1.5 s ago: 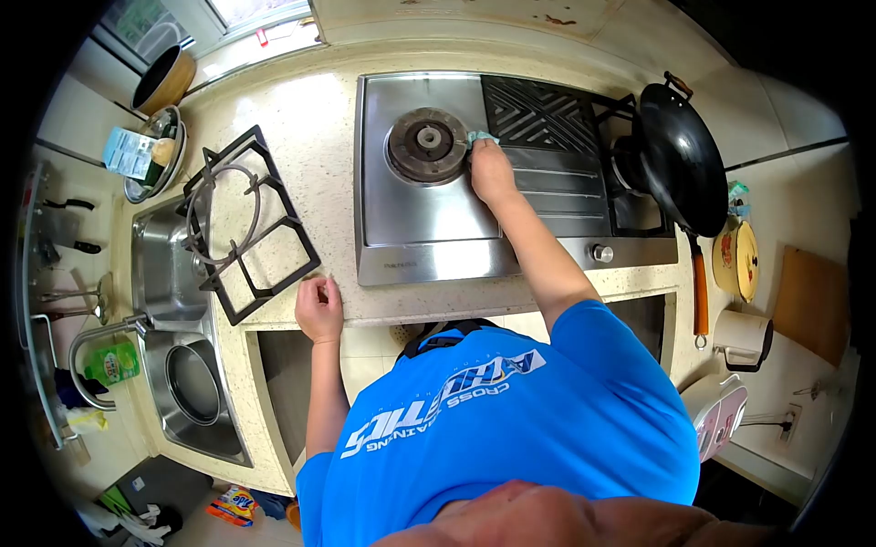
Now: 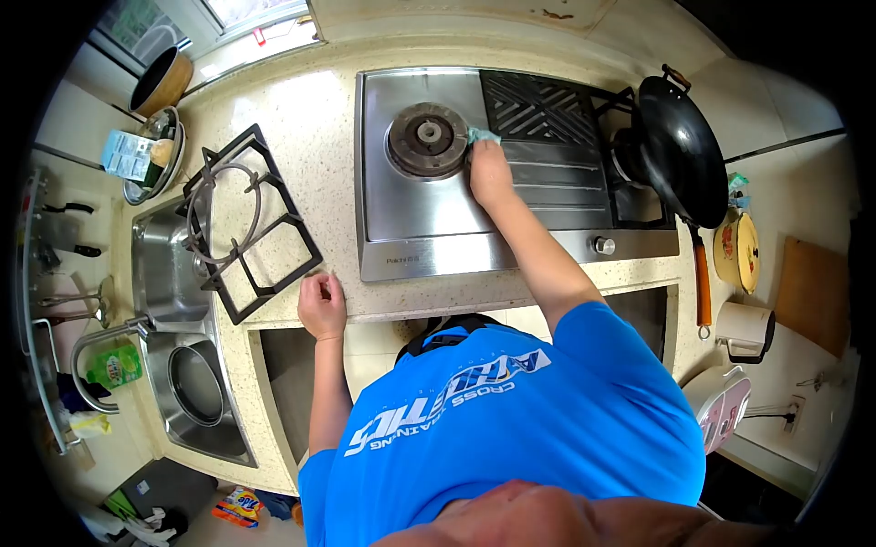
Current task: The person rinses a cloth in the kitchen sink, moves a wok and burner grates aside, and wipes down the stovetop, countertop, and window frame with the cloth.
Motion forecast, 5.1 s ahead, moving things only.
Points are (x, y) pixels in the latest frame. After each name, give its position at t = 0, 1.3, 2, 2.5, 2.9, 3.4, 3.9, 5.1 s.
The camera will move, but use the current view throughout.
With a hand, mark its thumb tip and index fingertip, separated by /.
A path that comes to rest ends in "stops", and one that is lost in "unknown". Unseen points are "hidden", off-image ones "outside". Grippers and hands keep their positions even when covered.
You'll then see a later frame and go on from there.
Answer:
blue-green and white cloth: (482, 135) (465, 158) (552, 159) (508, 145) (601, 161) (520, 185) (527, 170) (376, 95)
right hand: (478, 159)/(476, 153) (470, 175)/(465, 165) (553, 180)/(551, 166) (508, 175)/(509, 160) (577, 166)/(590, 168) (543, 159)/(537, 165) (528, 166)/(534, 154) (381, 86)/(380, 83)

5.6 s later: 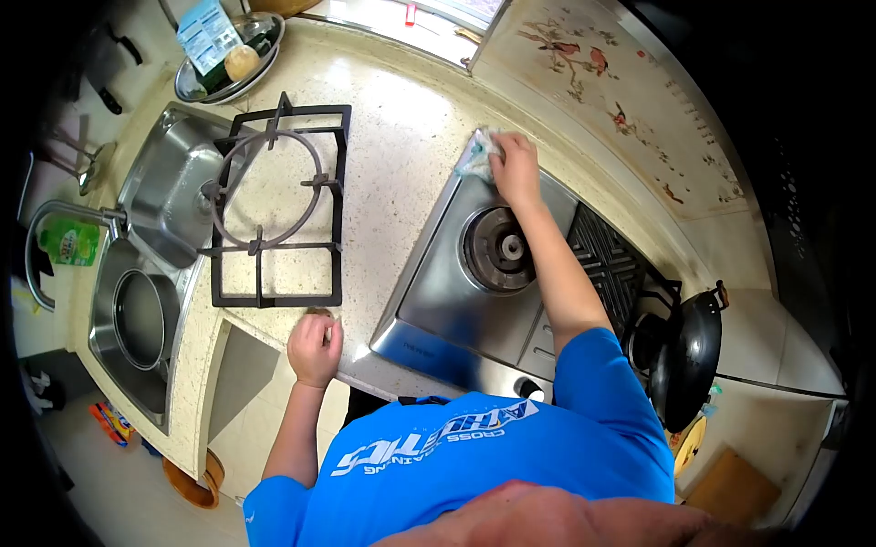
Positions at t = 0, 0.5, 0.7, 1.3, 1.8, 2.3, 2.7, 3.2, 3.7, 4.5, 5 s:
blue-green and white cloth: (478, 156) (551, 180) (591, 183) (518, 138) (498, 129) (574, 177) (451, 105) (571, 172) (429, 103) (519, 140) (644, 232)
left hand: (337, 323)/(331, 328) (337, 323)/(332, 325) (337, 323)/(332, 325) (412, 304)/(409, 286) (441, 230)/(438, 200) (440, 232)/(440, 200) (440, 232)/(443, 200) (447, 223)/(450, 189) stops
right hand: (489, 159)/(488, 142) (555, 186)/(562, 173) (593, 191)/(601, 191) (522, 150)/(532, 143) (503, 139)/(511, 139) (574, 183)/(582, 182) (467, 116)/(466, 108) (569, 178)/(576, 175) (449, 119)/(447, 104) (529, 155)/(532, 142) (639, 238)/(644, 241)

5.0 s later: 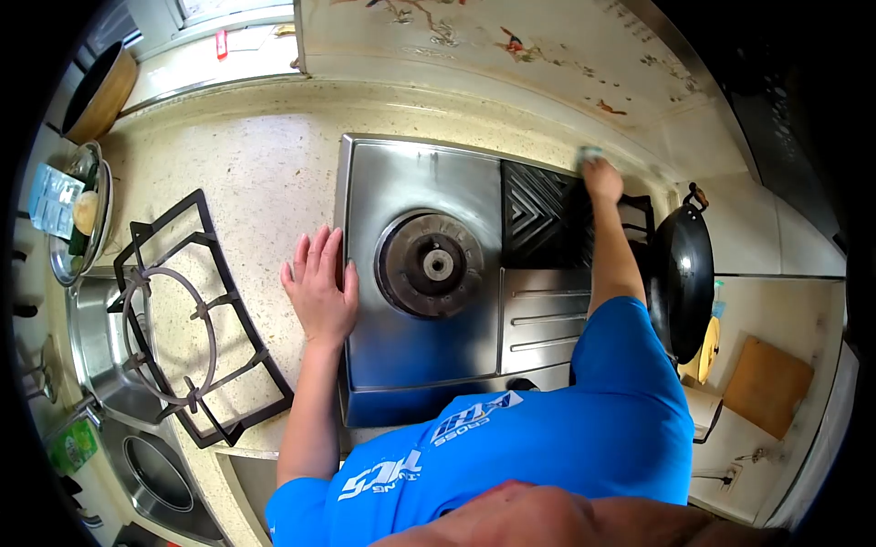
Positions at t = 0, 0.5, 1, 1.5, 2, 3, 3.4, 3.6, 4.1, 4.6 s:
blue-green and white cloth: (589, 155) (568, 157) (427, 122) (588, 128) (563, 121) (413, 118) (552, 32) (310, 23) (540, 65) outside
right hand: (585, 164)/(592, 164) (567, 168)/(572, 165) (435, 139)/(445, 134) (584, 132)/(584, 135) (556, 126)/(566, 127) (444, 120)/(436, 110) (521, 29)/(545, 31) (327, 36)/(329, 19) (513, 74)/(528, 64) (324, 3)/outside

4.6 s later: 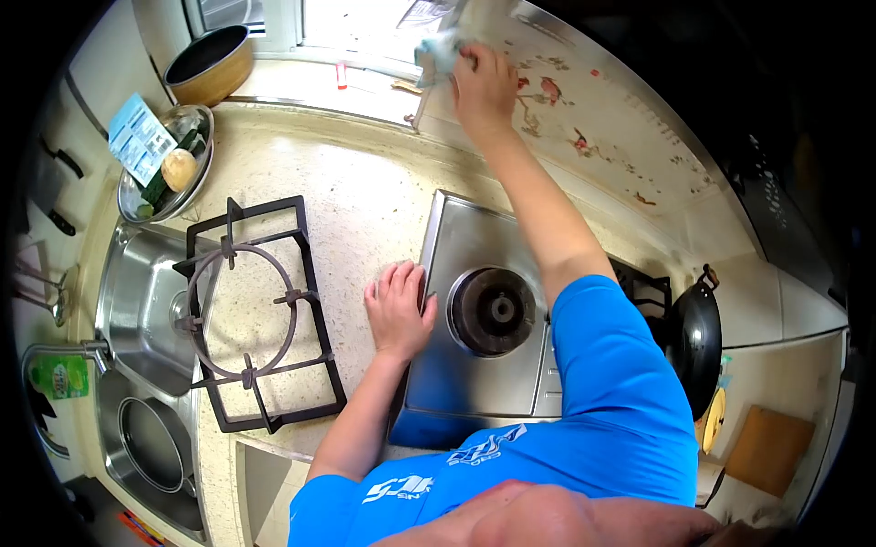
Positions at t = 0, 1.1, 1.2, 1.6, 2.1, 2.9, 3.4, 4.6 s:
blue-green and white cloth: (441, 56) (683, 173) (694, 196) (614, 210) (604, 236) (459, 220) (481, 225) (490, 396)
right hand: (460, 79)/(457, 64) (666, 169)/(697, 173) (670, 187)/(688, 187) (595, 212)/(599, 220) (611, 237)/(617, 232) (485, 234)/(475, 222) (497, 232)/(499, 226) (494, 413)/(504, 400)

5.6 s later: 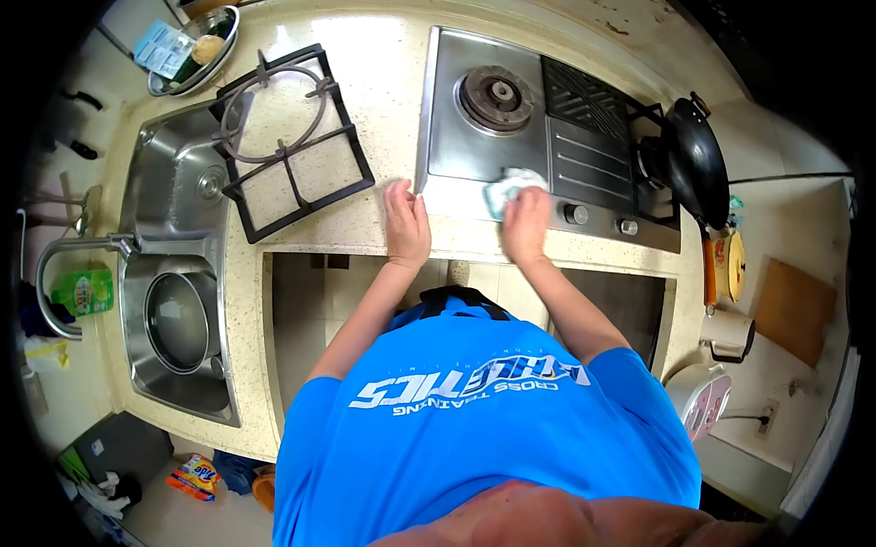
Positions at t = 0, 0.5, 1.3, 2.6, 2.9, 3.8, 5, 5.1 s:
blue-green and white cloth: (511, 190) (520, 200) (576, 219) (556, 137) (623, 165) (656, 209) (631, 214) (629, 214)
left hand: (420, 200)/(410, 182) (422, 200)/(413, 181) (566, 240)/(566, 204) (501, 213)/(496, 204) (498, 216)/(489, 204) stops
right hand: (508, 204)/(517, 196) (516, 221)/(525, 212) (587, 212)/(583, 214) (562, 138)/(562, 128) (630, 170)/(629, 158) (657, 206)/(661, 201) (638, 221)/(638, 206) (638, 223)/(638, 209)

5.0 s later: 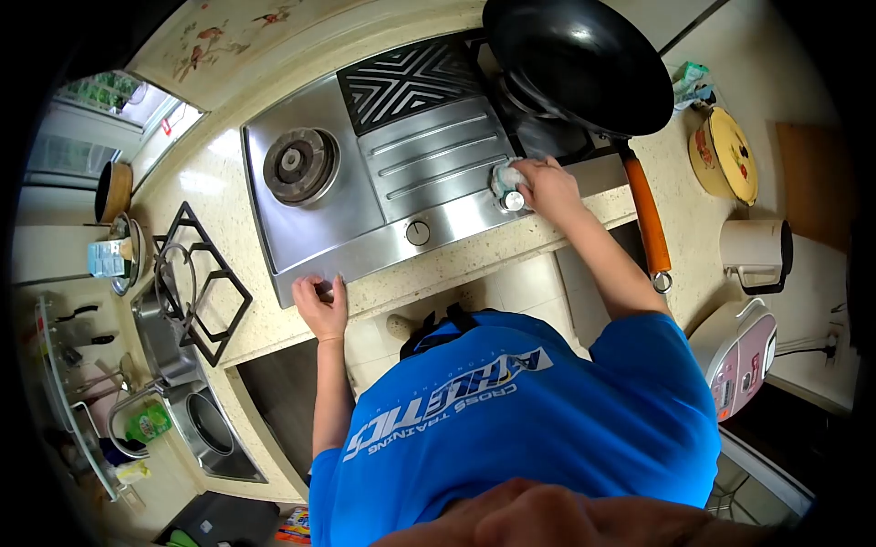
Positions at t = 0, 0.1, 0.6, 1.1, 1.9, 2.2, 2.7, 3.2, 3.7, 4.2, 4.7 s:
blue-green and white cloth: (506, 182) (506, 183) (549, 180) (611, 195) (448, 190) (415, 149) (340, 205) (290, 292) (266, 293) (265, 292) (198, 347)
left hand: (333, 278)/(319, 282) (333, 278)/(319, 282) (337, 278)/(321, 281) (335, 277)/(320, 283) (334, 278)/(318, 285) (333, 279)/(317, 284) (319, 300)/(310, 297) (285, 311)/(279, 303) (255, 286)/(252, 277) (288, 307)/(287, 298) (199, 337)/(198, 340)
right hand: (523, 185)/(513, 166) (525, 187)/(515, 169) (565, 187)/(561, 168) (625, 177)/(632, 171) (451, 188)/(453, 172) (425, 170)/(437, 156) (360, 213)/(362, 202) (283, 278)/(279, 276) (351, 216)/(350, 214) (346, 235)/(344, 233) (342, 238)/(342, 234)

